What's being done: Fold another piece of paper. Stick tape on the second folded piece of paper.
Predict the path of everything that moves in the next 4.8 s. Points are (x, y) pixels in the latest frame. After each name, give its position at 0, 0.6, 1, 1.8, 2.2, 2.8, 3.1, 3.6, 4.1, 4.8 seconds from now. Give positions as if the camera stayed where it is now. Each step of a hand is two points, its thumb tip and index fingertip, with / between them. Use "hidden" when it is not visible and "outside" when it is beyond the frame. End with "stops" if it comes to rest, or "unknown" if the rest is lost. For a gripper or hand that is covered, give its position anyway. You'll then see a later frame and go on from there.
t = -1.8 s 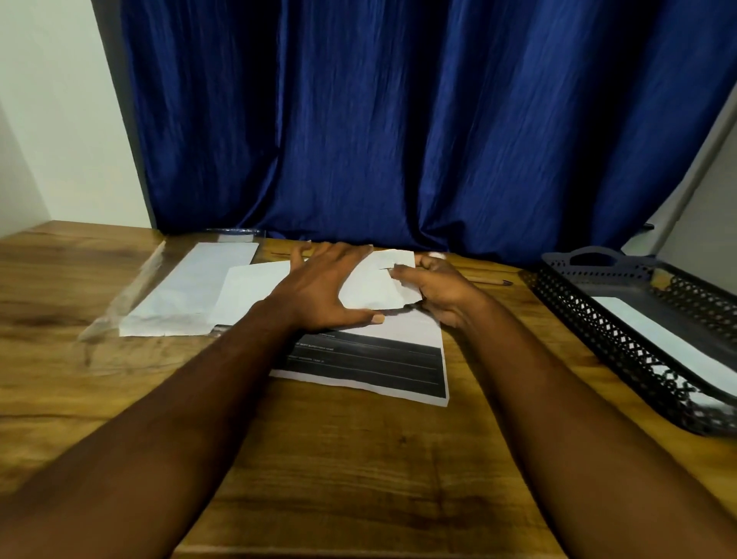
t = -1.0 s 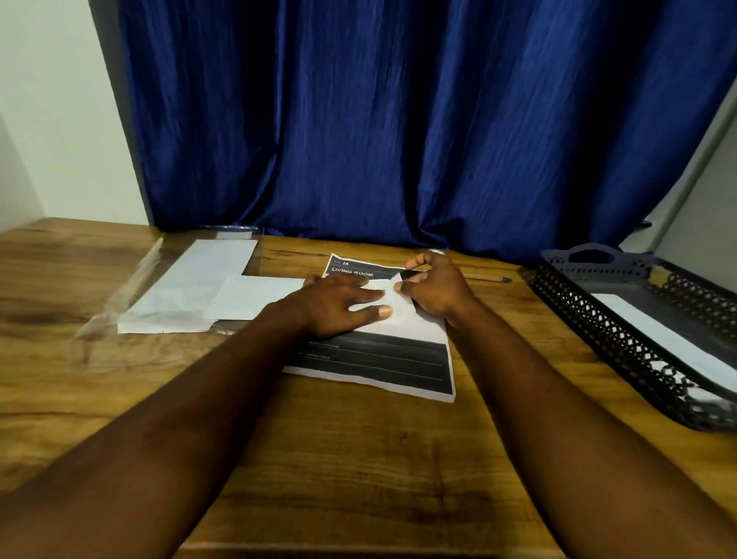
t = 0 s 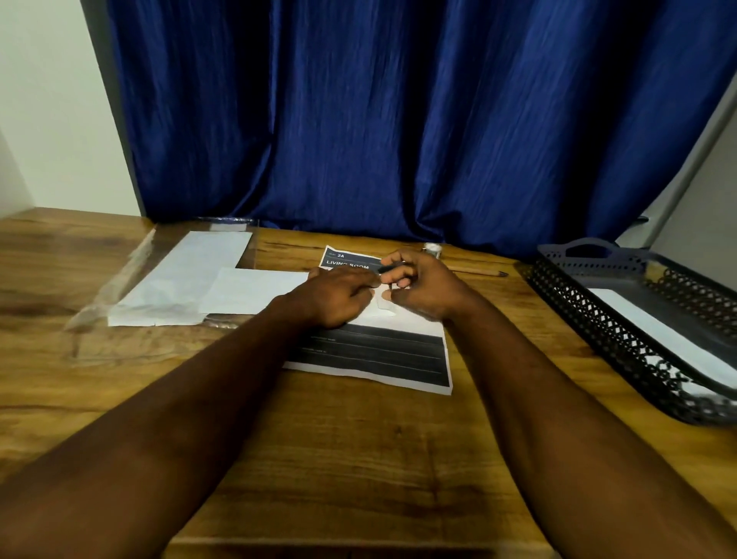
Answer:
white envelope: (299, 293) (298, 293) (295, 290) (339, 271) (342, 290) stops
small roll of sticker tape: (432, 250) (432, 250) (432, 250) (432, 250) (432, 250) (432, 250) (426, 249) (399, 236) (366, 246) (364, 255)
small square tape sticker: hidden hidden hidden hidden hidden hidden hidden hidden (367, 243) (374, 257)
left hand: (374, 288)/(381, 277) (377, 294)/(356, 257) (372, 294)/(356, 245) (373, 273)/(386, 267) (393, 304)/(384, 299) (405, 284)/(386, 280) (409, 275)/(390, 270) (385, 265)/(373, 244) (376, 259)/(361, 227) (374, 273)/(359, 219)
right hand: (385, 298)/(383, 269) (391, 313)/(389, 272) (383, 311)/(390, 264) (420, 290)/(416, 280) (435, 292)/(418, 288) (429, 271)/(427, 265) (427, 258)/(435, 247) (404, 246)/(406, 240) (379, 265)/(375, 254) (383, 264)/(381, 237)

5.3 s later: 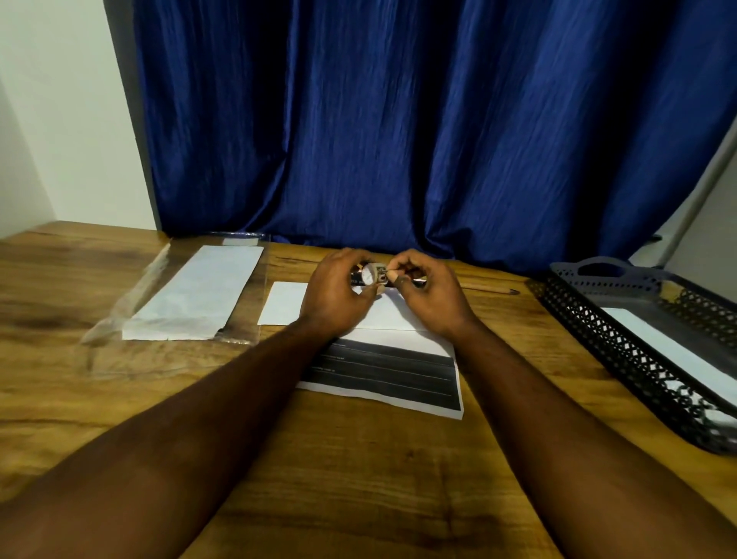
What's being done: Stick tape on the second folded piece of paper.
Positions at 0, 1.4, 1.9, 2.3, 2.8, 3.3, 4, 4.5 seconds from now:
small roll of sticker tape: (372, 274) (423, 260) (435, 260) stops
small square tape sticker: (382, 274) (421, 259) (428, 258) (418, 263) (413, 276) stops
left hand: (382, 289)/(373, 260) (406, 302)/(388, 275) (406, 304)/(391, 270) (388, 285)/(385, 268) (375, 267)/(378, 266) (376, 268)/(378, 268) stops
right hand: (395, 275)/(389, 272) (431, 252)/(426, 255) (439, 257)/(433, 258) (424, 257)/(421, 258) (422, 270)/(417, 269) (418, 269)/(414, 269) (420, 271)/(415, 270) (419, 273)/(423, 255)

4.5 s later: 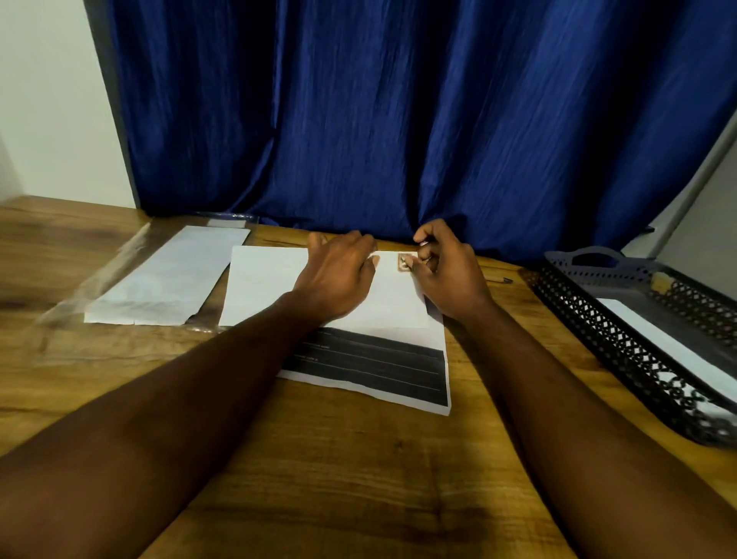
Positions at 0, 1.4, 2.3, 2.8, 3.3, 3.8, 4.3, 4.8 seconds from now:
white envelope: (322, 287) (311, 293) (321, 285) (385, 252) (363, 243) (391, 264) (439, 239) (614, 260)
small square tape sticker: (405, 262) (396, 271) (405, 265) (450, 235) (422, 267) (426, 326) (486, 304) (691, 316)
left hand: (372, 254)/(370, 256) (396, 271)/(371, 265) (397, 275)/(373, 247) (384, 238)/(353, 284) (353, 245)/(347, 251) (372, 257)/(369, 267) (396, 217)/(387, 260) (549, 241)/(518, 280)
right hand: (412, 259)/(417, 240) (393, 267)/(389, 274) (410, 251)/(401, 259) (455, 227)/(440, 235) (441, 252)/(426, 250) (417, 257)/(414, 261) (473, 227)/(466, 229) (678, 250)/(668, 253)

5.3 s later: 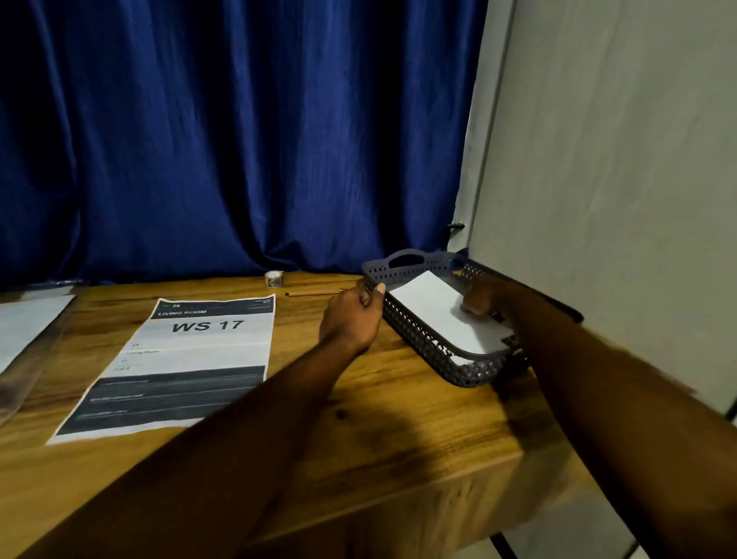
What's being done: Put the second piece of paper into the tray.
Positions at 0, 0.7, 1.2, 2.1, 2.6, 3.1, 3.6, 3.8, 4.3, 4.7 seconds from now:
white envelope: (451, 313) (475, 316) stops
printed WS 17 paper sheet: (190, 355) (190, 355) (185, 353) (183, 349) (183, 353) (183, 355) (195, 353) (195, 353) (170, 344) (182, 341)
left hand: (381, 280)/(371, 310) (300, 271)/(286, 291) (182, 323)/(161, 310) (153, 317)/(159, 308) (154, 327)/(164, 325) (183, 326)/(169, 329) (188, 325)/(173, 303) (192, 327)/(175, 304) (180, 312)/(168, 301) (174, 335)/(172, 331)
right hand: (465, 308)/(471, 300) (325, 283)/(321, 281) (219, 322)/(236, 306) (227, 316)/(240, 261) (244, 317)/(240, 313) (194, 325)/(203, 307) (241, 315)/(257, 298) (239, 315)/(257, 297) (222, 317)/(236, 285) (241, 319)/(234, 319)

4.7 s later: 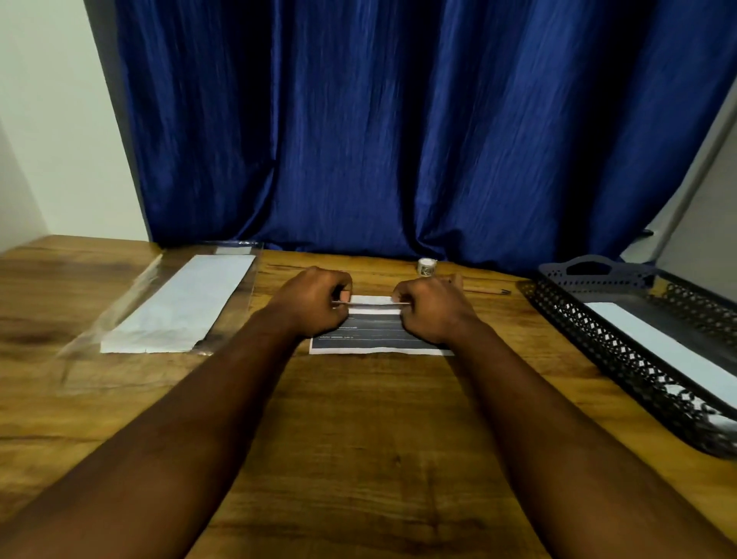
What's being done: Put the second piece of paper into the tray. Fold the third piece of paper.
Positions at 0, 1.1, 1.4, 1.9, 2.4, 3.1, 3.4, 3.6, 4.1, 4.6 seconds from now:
printed WS 17 paper sheet: (378, 323) (375, 323) (375, 317) (378, 299) (368, 300) (371, 301) (368, 303) (359, 304) (371, 321) (371, 321)
clear plastic bag: (166, 318) (166, 318) (166, 318) (166, 318) (166, 318) (166, 318) (166, 318) (166, 318) (186, 318) (185, 323)
left hand: (347, 311)/(345, 306) (369, 312)/(356, 281) (365, 306)/(355, 278) (360, 298)/(359, 294) (361, 307)/(357, 297) (327, 293)/(332, 294) (340, 299)/(330, 296) (345, 286)/(326, 268) (214, 333)/(201, 302) (168, 325)/(186, 314)
right hand: (406, 305)/(396, 303) (394, 301)/(410, 283) (379, 316)/(398, 287) (419, 290)/(406, 286) (382, 294)/(384, 270) (420, 301)/(418, 292) (407, 300)/(413, 296) (383, 297)/(393, 281) (294, 320)/(287, 301) (221, 334)/(205, 311)

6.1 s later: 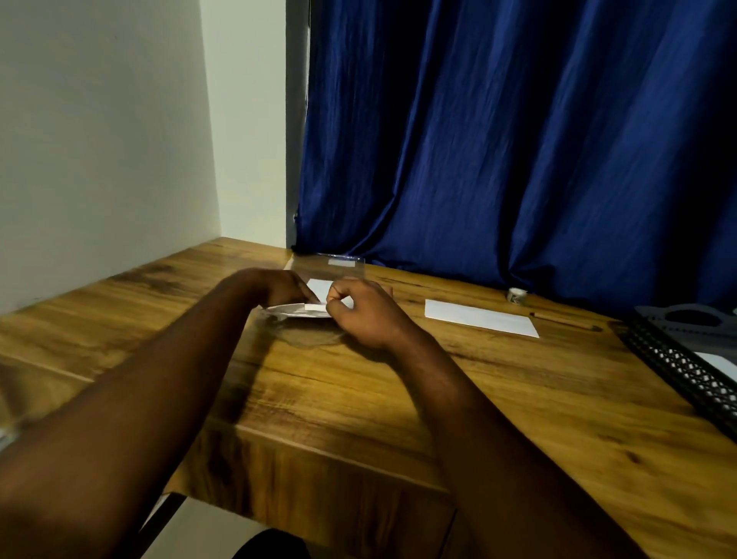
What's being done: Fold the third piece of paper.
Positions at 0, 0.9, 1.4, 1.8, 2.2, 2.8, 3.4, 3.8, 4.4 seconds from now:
white envelope with open flap: (317, 300) (328, 270) (333, 243) (377, 224) (426, 284) (427, 313) (405, 318) (388, 318) (386, 316)
left hand: (306, 300)/(314, 303) (301, 312)/(306, 287) (296, 307)/(294, 281) (290, 311)/(300, 305) (334, 269)/(303, 313) (407, 281)/(381, 281) (454, 295)/(438, 291) (445, 287)/(430, 290) (445, 284)/(429, 292)
right hand: (328, 299)/(328, 311) (365, 240)/(357, 242) (378, 215)/(372, 210) (467, 196)/(460, 192) (510, 275)/(507, 267) (489, 290)/(514, 286) (485, 301)/(482, 310) (474, 305)/(479, 292) (459, 327)/(475, 322)

